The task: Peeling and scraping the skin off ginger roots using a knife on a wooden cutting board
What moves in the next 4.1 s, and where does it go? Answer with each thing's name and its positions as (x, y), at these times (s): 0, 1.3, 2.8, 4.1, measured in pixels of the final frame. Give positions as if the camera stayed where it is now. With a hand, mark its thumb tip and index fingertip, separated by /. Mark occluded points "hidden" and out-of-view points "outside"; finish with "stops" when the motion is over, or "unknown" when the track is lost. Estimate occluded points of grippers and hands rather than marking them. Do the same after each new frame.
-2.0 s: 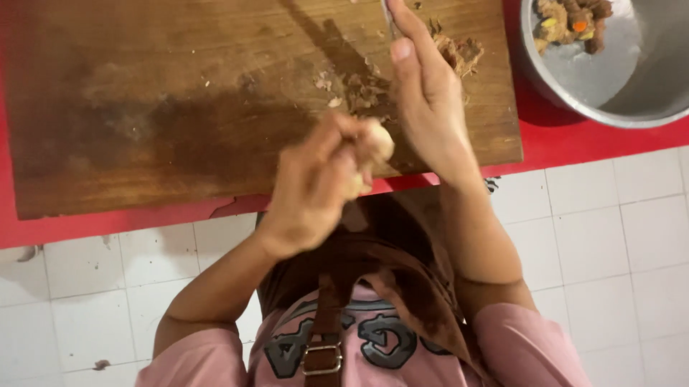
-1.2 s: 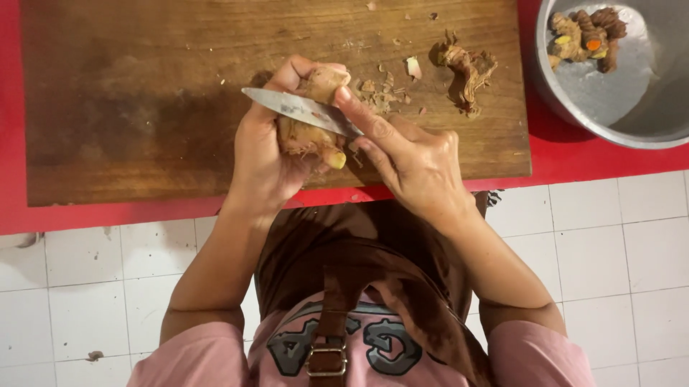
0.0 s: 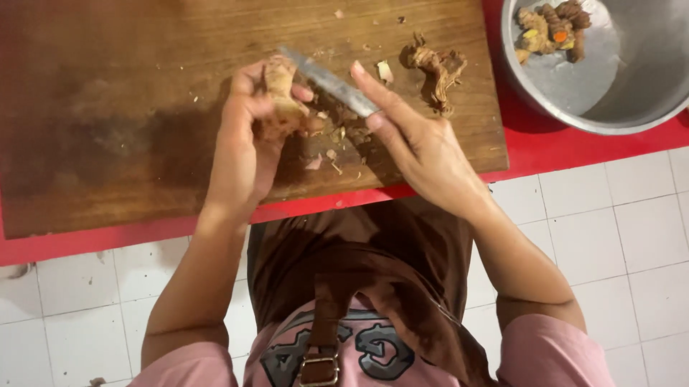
kitchen knife with dark handle: (348, 95) (437, 45) (587, 159) outside
pale pinkish ginger root: (282, 101) (328, 99) hidden (564, 72)
left hand: (274, 100)/(285, 72) (354, 125)/(344, 64) (451, 47)/(427, 70) outside
right hand: (374, 120)/(361, 70) (440, 85)/(443, 39) (585, 192)/(572, 150) outside/(678, 136)

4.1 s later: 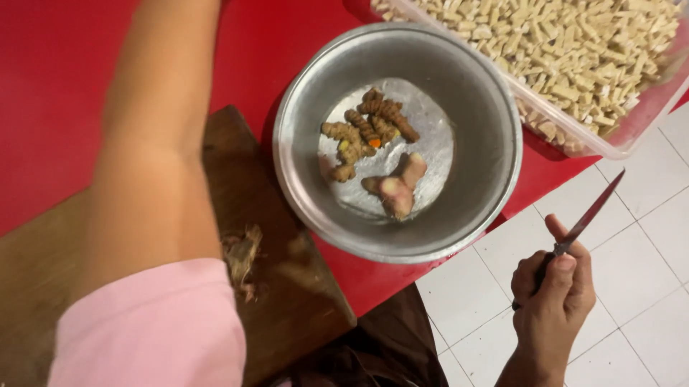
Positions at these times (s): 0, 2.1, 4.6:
kitchen knife with dark handle: (577, 229) (533, 358) (438, 304)
pile of ginger peelings: (178, 318) (178, 318) (102, 347)
left hand: (397, 30)/(382, 18) (126, 287)/(66, 206) (123, 331)/(81, 202)
right hand: (570, 256)/(551, 221) outside/(501, 324) (429, 342)/(424, 288)

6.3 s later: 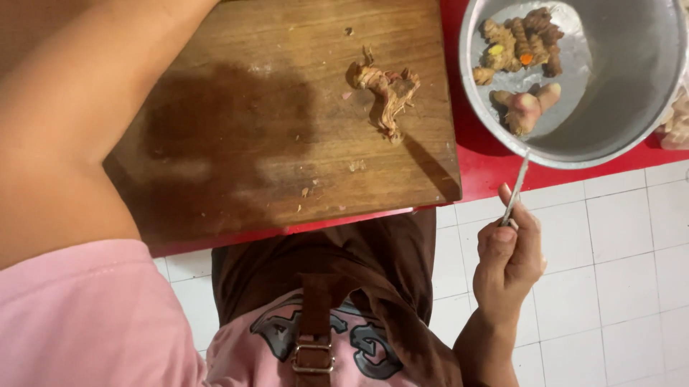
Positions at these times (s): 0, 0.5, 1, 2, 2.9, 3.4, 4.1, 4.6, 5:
kitchen knife with dark handle: (512, 201) (524, 180) (515, 173) (348, 135) (282, 120) (357, 95) (311, 130) (339, 90) (323, 102)
gnarled brown ginger root: (386, 92) (386, 92) (386, 92) (315, 121) (304, 109) (302, 94) (320, 113) (329, 119) (292, 84)
right hand: (507, 226)/(507, 192) (516, 203)/(512, 174) (508, 202)/(518, 163) (375, 189)/(382, 139) (329, 158)/(324, 120) (376, 134)/(365, 82) (340, 164)/(352, 90) (365, 120)/(373, 133) (347, 141)/(338, 92)

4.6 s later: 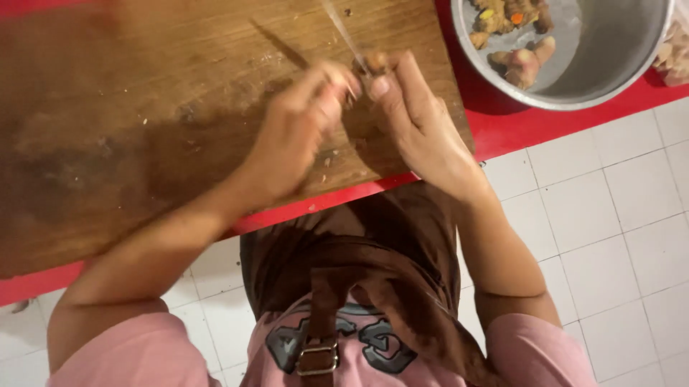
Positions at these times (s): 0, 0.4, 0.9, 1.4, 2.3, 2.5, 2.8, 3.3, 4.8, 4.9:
kitchen knife with dark handle: (355, 52) (344, 60) (327, 56) (327, 92) (306, 83) (309, 76) (366, 51) (350, 71) (339, 62) (345, 66)
gnarled brown ginger root: (347, 86) (308, 61) (335, 96) (327, 76) (309, 94) (311, 90) (313, 74) (321, 83) stops
left hand: (343, 90)/(352, 93) (288, 41)/(331, 50) (329, 97)/(337, 115) (311, 76)/(336, 87) (292, 64)/(302, 98) (287, 72)/(311, 92) (281, 66)/(306, 76) (350, 97)/(355, 63) (330, 114)/(306, 87) (322, 110)/(303, 80)
right hand: (382, 75)/(390, 89) (370, 91)/(355, 51) (364, 96)/(350, 51) (367, 112)/(353, 56) (352, 107)/(328, 66) (352, 104)/(331, 66) (390, 79)/(366, 43) (383, 104)/(368, 60) (367, 95)/(344, 52) (371, 99)/(349, 49)

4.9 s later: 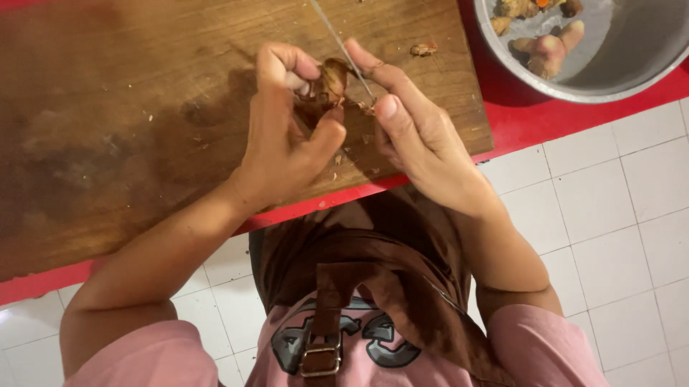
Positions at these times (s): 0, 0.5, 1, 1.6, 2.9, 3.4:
kitchen knife with dark handle: (353, 65) (325, 68) (320, 68) (314, 69) (361, 42) (320, 59)
gnarled brown ginger root: (328, 85) (317, 98) (364, 151) (308, 78) (322, 75) (320, 86)
left hand: (329, 111)/(308, 80) (328, 106)/(300, 86) (345, 153)/(336, 137) (292, 60)/(309, 39) (308, 50)/(330, 53) (318, 66)/(332, 39)
right hand: (381, 101)/(357, 44) (362, 109)/(344, 57) (391, 46)/(389, 37) (349, 100)/(344, 31) (383, 69)/(367, 44) (348, 87)/(343, 34)

